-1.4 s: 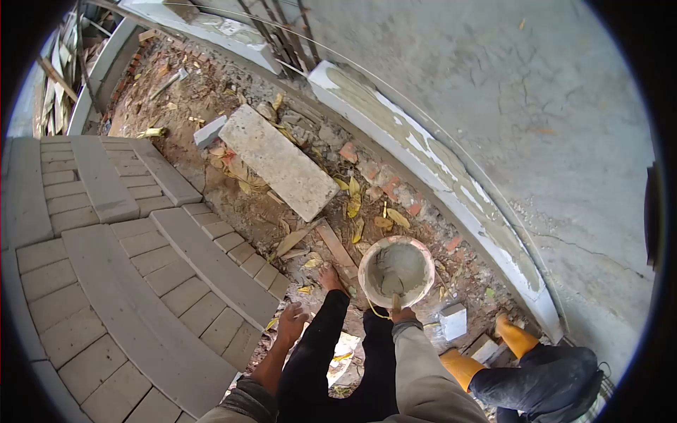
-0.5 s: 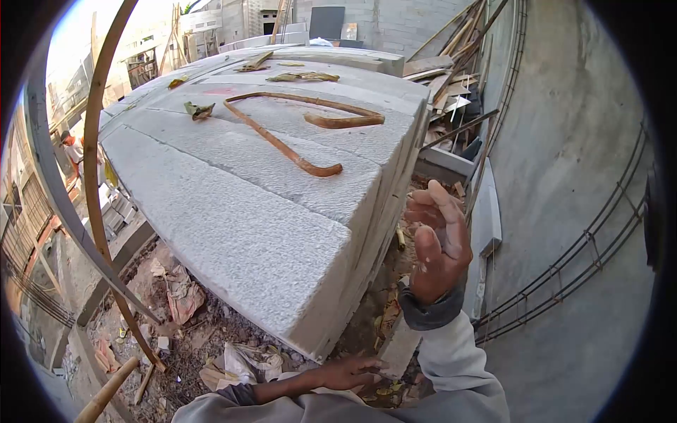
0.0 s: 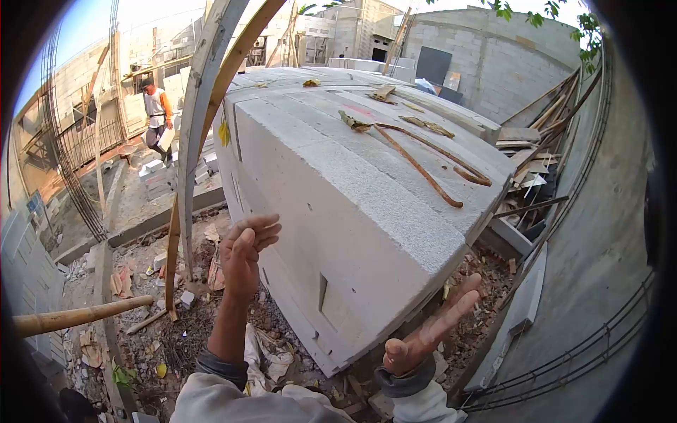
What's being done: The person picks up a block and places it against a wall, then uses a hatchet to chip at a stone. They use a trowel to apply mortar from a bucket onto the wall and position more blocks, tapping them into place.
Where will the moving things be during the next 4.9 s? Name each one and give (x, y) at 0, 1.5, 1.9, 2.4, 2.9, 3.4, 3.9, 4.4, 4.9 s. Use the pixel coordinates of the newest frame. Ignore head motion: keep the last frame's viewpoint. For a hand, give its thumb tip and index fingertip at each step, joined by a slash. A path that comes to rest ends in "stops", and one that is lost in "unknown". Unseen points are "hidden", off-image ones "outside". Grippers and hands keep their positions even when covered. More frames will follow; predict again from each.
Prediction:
long white concrete block: (344, 233) (371, 327) (501, 375) (523, 415) (474, 414) outside outside outside outside
left hand: (247, 230)/(264, 218) (278, 331)/(322, 325) outside/(433, 400) (593, 327)/(598, 339) outside outside outside outside outside

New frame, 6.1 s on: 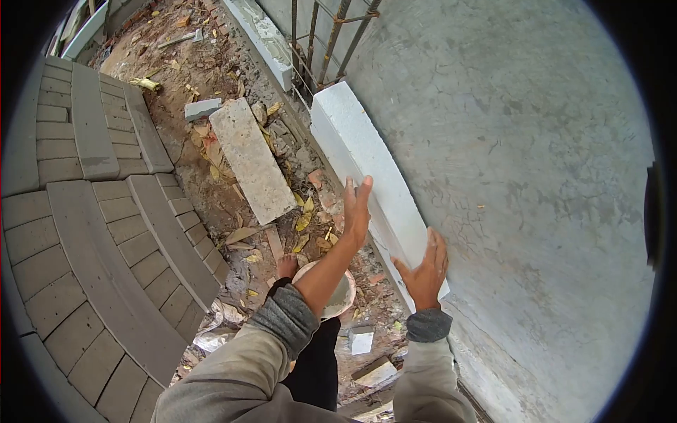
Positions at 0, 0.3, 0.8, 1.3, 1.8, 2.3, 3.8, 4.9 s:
long white concrete block: (376, 185) (383, 191) (394, 201) (392, 201) (388, 208) (394, 219) (402, 224) (385, 194)
left hand: (367, 178)/(350, 181) (402, 201)/(357, 178) (401, 200)/(360, 177) (401, 201)/(358, 182) (354, 109)/(332, 97) (348, 102)/(327, 92) (379, 178)/(366, 171) (407, 207)/(361, 177)
right hand: (398, 260)/(433, 228) (416, 294)/(436, 267) (419, 293)/(438, 267) (414, 298)/(440, 274) (399, 308)/(415, 306) (405, 281)/(421, 274) (388, 305)/(399, 299) (423, 268)/(416, 282)

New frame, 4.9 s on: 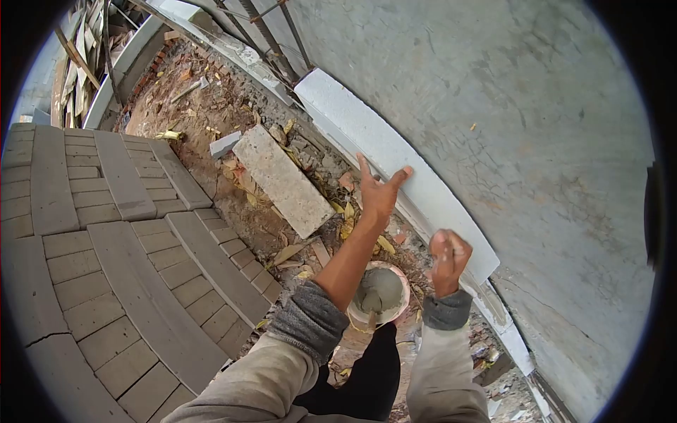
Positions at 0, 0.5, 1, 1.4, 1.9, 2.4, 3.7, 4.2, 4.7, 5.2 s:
wooden-handled hatchet: (193, 88) (193, 88) (193, 88) (193, 88) (193, 88) (193, 88) (183, 106) (117, 170) (168, 127) (167, 209)
left hand: (410, 170)/(360, 155) (267, 319)/(258, 314) (226, 294)/(228, 290) (194, 259)/(196, 258) (125, 134)/(129, 142) (171, 91)/(170, 91) (132, 65)/(141, 59) (132, 60)/(152, 50) (102, 94)/(117, 94) (187, 196)/(216, 175)
right hand: (441, 232)/(441, 253) (412, 367)/(412, 368) (365, 326)/(366, 325) (329, 228)/(344, 226) (192, 92)/(195, 95) (183, 104)/(186, 105) (114, 55)/(121, 56) (73, 111)/(83, 114) (103, 86)/(111, 89) (147, 206)/(149, 207)

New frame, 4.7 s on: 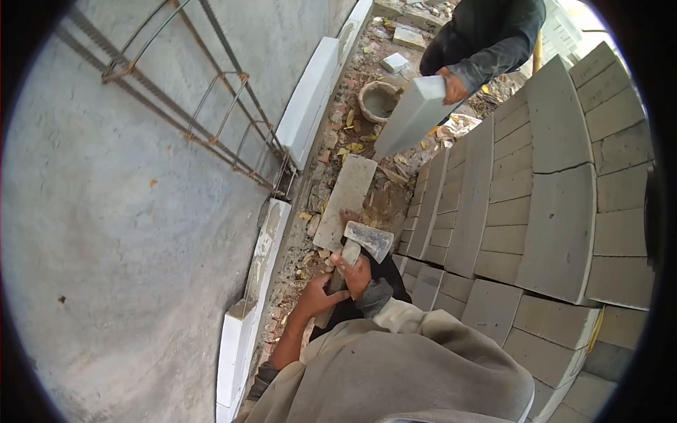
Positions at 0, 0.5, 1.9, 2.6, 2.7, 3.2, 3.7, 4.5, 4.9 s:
cut white concrete block: (413, 116) (383, 138) (230, 247) (239, 240) stops
wooden-handled hatchet: (348, 260) (411, 240) (323, 288) (393, 277) (390, 279) (392, 281) (390, 281) stops
left hand: (345, 295)/(339, 280) (383, 182)/(358, 154) (254, 311)/(225, 280) (234, 274)/(211, 246) (235, 272)/(212, 244) (237, 270)/(214, 244) (237, 269)/(216, 244) (240, 273)/(221, 252) (241, 273)/(222, 254)
right hand: (337, 256)/(337, 256) (409, 206)/(410, 209) (303, 271)/(297, 274) (377, 252)/(370, 258) (374, 255)/(366, 261) (375, 256)/(368, 262) (369, 257)/(364, 265) (364, 258)/(362, 266) (361, 260)/(359, 268)

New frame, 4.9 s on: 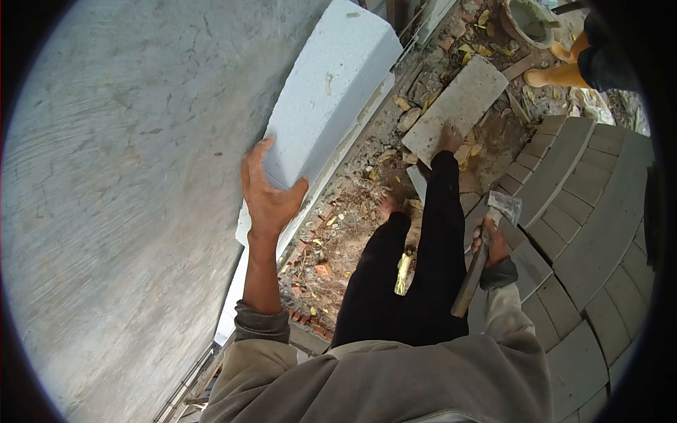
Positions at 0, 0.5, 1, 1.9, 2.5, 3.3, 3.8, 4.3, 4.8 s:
cut white concrete block: (323, 114) (323, 111) (325, 106) (322, 99) (320, 102) (318, 110) (317, 109) (319, 109) (337, 103)
wooden-handled hatchet: (484, 243) (479, 220) (466, 122) (417, 109) (441, 105) (370, 50) (377, 51) (377, 54) (385, 77)
left hand: (299, 177)/(267, 135) (298, 182)/(270, 140) (297, 190)/(263, 140) (296, 182)/(261, 135) (295, 184)/(260, 136) (295, 183)/(263, 135) (298, 178)/(266, 135) (301, 179)/(269, 132) (317, 160)/(299, 119)
right hand: (489, 213)/(480, 221) (470, 201)/(464, 211) (457, 113)/(453, 98) (414, 78)/(401, 78) (434, 94)/(430, 84) (389, 83)/(391, 42) (383, 86)/(389, 42) (387, 79)/(391, 46) (393, 99)/(400, 77)

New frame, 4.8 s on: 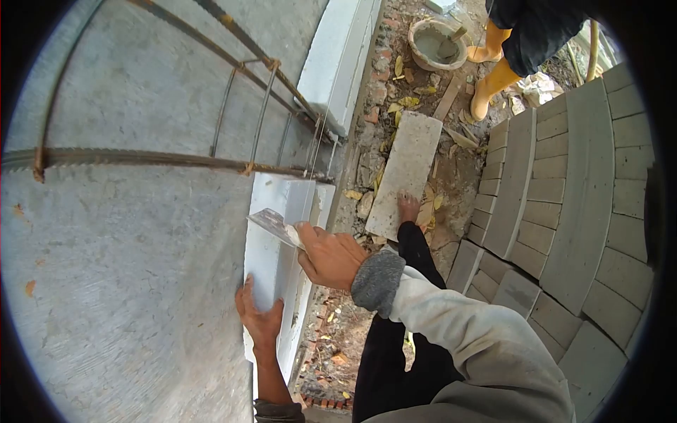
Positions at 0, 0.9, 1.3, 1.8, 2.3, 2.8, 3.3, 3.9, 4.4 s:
cut white concrete block: (275, 252) (284, 247) (282, 248) (284, 246) (278, 251) (280, 252) (281, 250) (277, 253) (265, 279)
wooden-handled hatchet: (293, 235) (383, 273) (368, 260) (288, 234) (287, 237) (287, 237) (290, 239) (291, 242) (296, 218)
left hand: (276, 302)/(250, 278) (286, 292)/(262, 268) (288, 293)/(263, 268) (284, 294)/(262, 267) (283, 291)/(260, 267) (285, 291)/(261, 266) (287, 293)/(263, 268) (285, 293)/(262, 268) (297, 270)/(269, 247)
right hand: (306, 251)/(306, 228) (378, 285)/(380, 265) (364, 275)/(368, 258) (296, 251)/(297, 227) (296, 254)/(298, 237) (297, 254)/(300, 233) (297, 259)/(301, 241) (298, 262)/(300, 237) (297, 235)/(304, 220)

